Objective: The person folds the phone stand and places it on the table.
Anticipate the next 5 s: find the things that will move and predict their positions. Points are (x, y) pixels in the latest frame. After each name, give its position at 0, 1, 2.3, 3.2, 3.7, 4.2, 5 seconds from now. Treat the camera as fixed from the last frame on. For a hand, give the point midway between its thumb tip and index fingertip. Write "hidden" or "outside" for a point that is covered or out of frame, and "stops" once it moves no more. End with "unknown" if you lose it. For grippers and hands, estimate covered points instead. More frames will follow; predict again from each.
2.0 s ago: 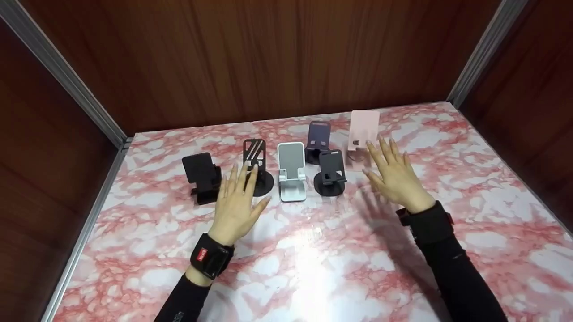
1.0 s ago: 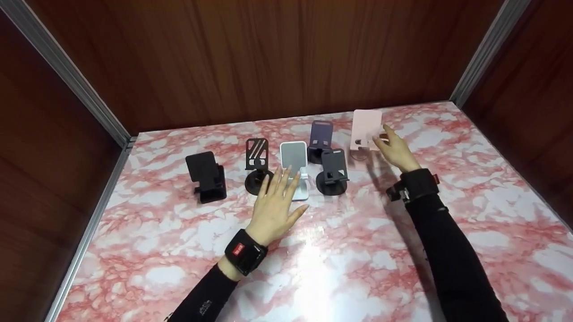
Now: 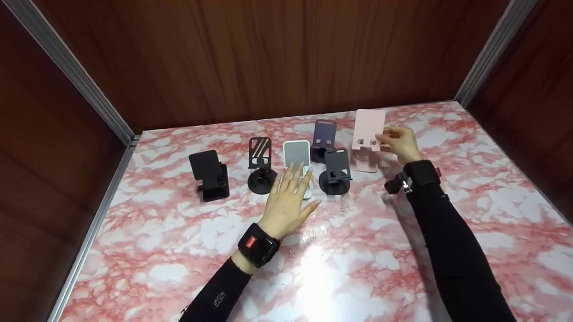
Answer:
pink phone stand: (368, 134) (384, 110) (329, 146) (321, 149) (318, 151) (318, 156) (318, 161)
left hand: (319, 182) (321, 177) (316, 171) (307, 167) stops
right hand: (381, 132) (399, 109) (347, 139) (341, 147) (336, 151) (336, 157) (334, 160)

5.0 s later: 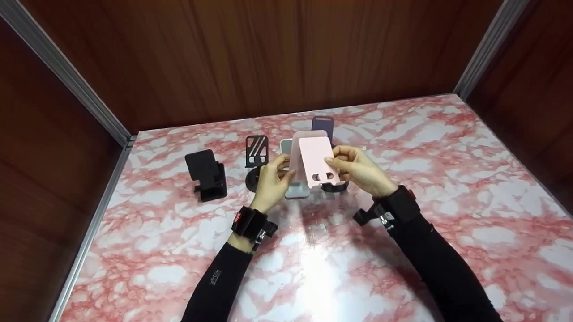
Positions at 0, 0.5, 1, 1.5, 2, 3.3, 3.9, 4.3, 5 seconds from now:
pink phone stand: (315, 158) (313, 154) (315, 160) (316, 162) (315, 164) (316, 168) stops
left hand: (301, 163) (301, 163) (304, 160) (309, 166) (311, 169) (311, 173) (311, 175) (310, 175) (303, 162)

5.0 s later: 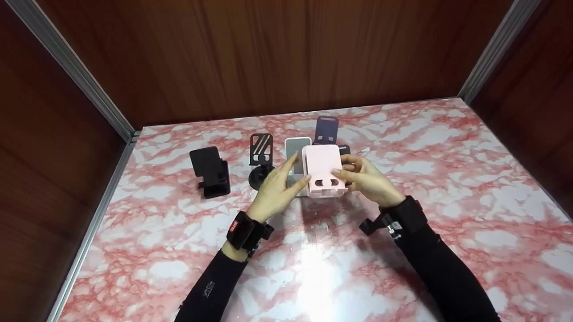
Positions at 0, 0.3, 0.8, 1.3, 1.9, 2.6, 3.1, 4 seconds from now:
pink phone stand: (323, 169) (327, 169) (343, 166) (371, 154) (392, 151) (395, 162) stops
left hand: (307, 161) (303, 159) (290, 161) (284, 161) (279, 163) stops
right hand: (336, 164) (341, 165) (357, 160) (385, 150) (407, 145) (410, 153) (407, 157) (408, 162)

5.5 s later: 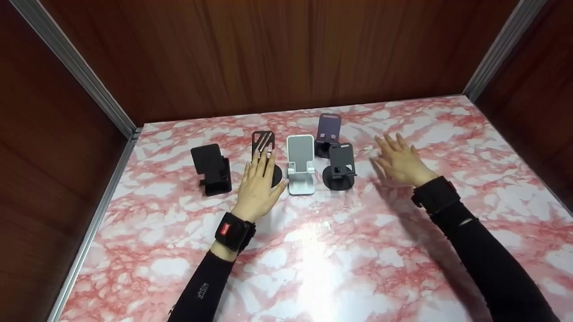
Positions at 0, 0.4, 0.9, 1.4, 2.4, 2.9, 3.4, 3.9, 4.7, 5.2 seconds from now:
dark gray phone stand with round base: (340, 165) (340, 165) (340, 165) (340, 167) (342, 165) (336, 163) (333, 164) (326, 165) stops
right hand: (379, 144) (364, 150) (357, 150) (353, 159) (358, 155) (354, 154) (350, 156) (351, 160) stops

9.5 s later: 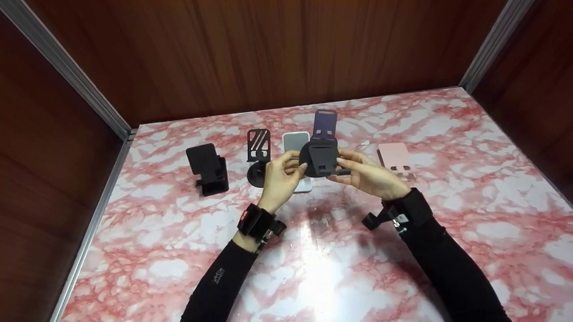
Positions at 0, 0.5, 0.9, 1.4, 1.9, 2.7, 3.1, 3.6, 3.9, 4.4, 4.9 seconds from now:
dark gray phone stand with round base: (322, 160) (322, 163) (322, 163) (322, 164) (321, 167) (320, 168) stops
left hand: (311, 159) (312, 161) (312, 161) (317, 162) (317, 165) (316, 166) stops
right hand: (336, 154) (333, 158) (333, 159) (333, 160) (332, 162) (331, 163) (331, 164) stops

